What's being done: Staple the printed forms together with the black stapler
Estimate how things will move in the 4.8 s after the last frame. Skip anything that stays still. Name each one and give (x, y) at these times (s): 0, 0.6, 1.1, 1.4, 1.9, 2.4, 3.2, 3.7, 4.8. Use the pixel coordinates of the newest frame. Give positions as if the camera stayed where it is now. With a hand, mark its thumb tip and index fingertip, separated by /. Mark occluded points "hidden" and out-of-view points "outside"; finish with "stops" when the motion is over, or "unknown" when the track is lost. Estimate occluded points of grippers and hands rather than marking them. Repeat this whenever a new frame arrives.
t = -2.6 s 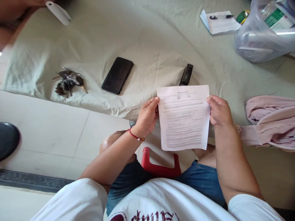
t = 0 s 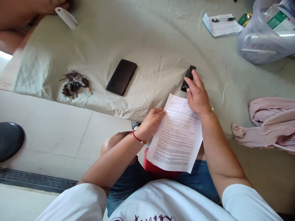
black stapler: (188, 79) (183, 87) (182, 91) (182, 90) (182, 93) (181, 93) (180, 93) (179, 93) (188, 81)
left hand: (168, 110)/(170, 115) (171, 114)/(171, 120) (172, 116)/(173, 122) (171, 116)/(175, 122) (171, 116)/(174, 122) (169, 117)/(172, 123) (171, 119)/(172, 125) stops
right hand: (185, 88)/(183, 75) (188, 98)/(177, 93) (186, 100)/(180, 95) (192, 94)/(191, 91) (188, 94)/(186, 96) (182, 100)/(177, 95) (180, 101)/(177, 90) (179, 103)/(176, 91) (190, 91)/(190, 81)

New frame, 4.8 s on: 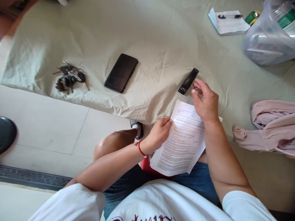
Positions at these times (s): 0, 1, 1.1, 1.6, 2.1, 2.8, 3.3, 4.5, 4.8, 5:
stack of printed forms: (182, 139) (194, 133) (196, 135) (192, 137) (186, 136) (178, 110) (177, 100) (184, 100) (178, 98) (183, 101)
left hand: (174, 119)/(173, 127) (183, 123)/(183, 128) (187, 127)/(188, 131) (182, 120)/(185, 124) (178, 121)/(181, 128) (163, 100)/(168, 102) (158, 92)/(160, 97) (163, 92)/(164, 101) (164, 94)/(164, 98) (167, 96)/(165, 97)
right hand: (193, 90)/(193, 80) (200, 93)/(211, 103) (200, 93)/(212, 104) (190, 96)/(202, 106) (196, 97)/(208, 107) (202, 101)/(199, 101) (206, 98)/(204, 99) (207, 96)/(207, 99) (204, 98)/(204, 100) (205, 100)/(206, 94)

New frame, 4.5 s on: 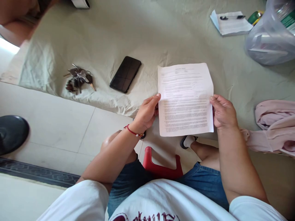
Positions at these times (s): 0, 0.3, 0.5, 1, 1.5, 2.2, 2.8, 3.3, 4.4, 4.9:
stack of printed forms: (186, 100) (179, 98) (185, 101) (198, 106) (198, 108) (195, 108) (194, 109) (198, 107) (192, 109) (188, 109)
left hand: (165, 92)/(166, 101) (166, 94)/(166, 98) (169, 95)/(167, 97) (166, 95)/(167, 99) (164, 94)/(166, 97) (163, 95)/(166, 97) (168, 96)/(168, 99) (166, 96)/(168, 97) (168, 93)/(170, 97) (174, 98)/(172, 97)
right hand: (209, 96)/(209, 99) (205, 98)/(205, 100) (206, 100)/(208, 95) (219, 99)/(221, 93) (219, 100)/(220, 93) (218, 100)/(220, 96) (215, 101)/(216, 96) (223, 99)/(226, 94) (215, 96)/(219, 102) (208, 97)/(213, 97)

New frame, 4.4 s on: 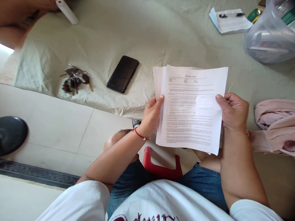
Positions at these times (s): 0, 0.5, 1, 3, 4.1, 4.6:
stack of printed forms: (191, 109) (186, 108) (186, 107) (226, 128) (261, 92) (247, 91)
left hand: (166, 93)/(168, 97) (172, 98)/(170, 97) (171, 98)/(170, 97) (206, 145)/(207, 133) (194, 115)/(192, 92) (197, 113)/(195, 99)
right hand: (214, 95)/(218, 102) (207, 97)/(212, 97) (210, 96)/(211, 94) (273, 126)/(270, 113) (244, 114)/(260, 102) (230, 119)/(247, 99)

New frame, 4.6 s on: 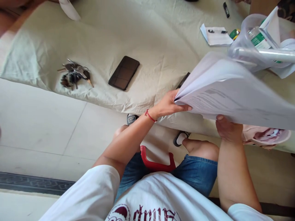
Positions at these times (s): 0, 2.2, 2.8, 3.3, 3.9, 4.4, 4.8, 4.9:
stack of printed forms: (228, 92) (189, 128) (186, 131) (187, 132) (188, 132) (185, 134) (184, 130) (184, 131)
black stapler: (183, 80) (183, 80) (183, 80) (183, 80) (183, 80) (183, 80) (182, 84) (183, 86)
left hand: (192, 108)/(190, 97) (175, 101)/(173, 111) (184, 112)/(177, 123) (186, 114)/(179, 124) (184, 121)/(179, 127) (178, 109)/(178, 116) (172, 108)/(169, 115) (173, 109)/(171, 117)
right hand: (216, 114)/(229, 98) (216, 111)/(214, 111) (186, 110)/(181, 105) (187, 111)/(182, 110) (191, 108)/(193, 115) (199, 92)/(196, 87) (182, 84)/(179, 77) (182, 87)/(179, 79)

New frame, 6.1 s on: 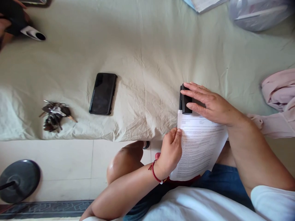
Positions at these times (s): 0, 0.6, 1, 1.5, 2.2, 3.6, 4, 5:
stack of printed forms: (197, 145) (198, 146) (198, 146) (198, 147) (200, 146) (186, 111) (197, 106) (200, 98)
black stapler: (186, 99) (185, 100) (186, 100) (185, 100) (187, 99) (190, 67) hidden hidden
left hand: (183, 125)/(180, 140) (183, 125)/(180, 139) (182, 126)/(180, 139) (182, 126)/(182, 138) (184, 126)/(183, 136) (157, 106)/(159, 111) (167, 100)/(172, 101) (162, 102)/(168, 105)
right hand: (187, 106)/(178, 93) (186, 107)/(177, 95) (185, 107)/(177, 96) (185, 106)/(177, 96) (186, 105)/(178, 96) (220, 94)/(212, 90) (214, 94)/(217, 90) (232, 83)/(230, 82)

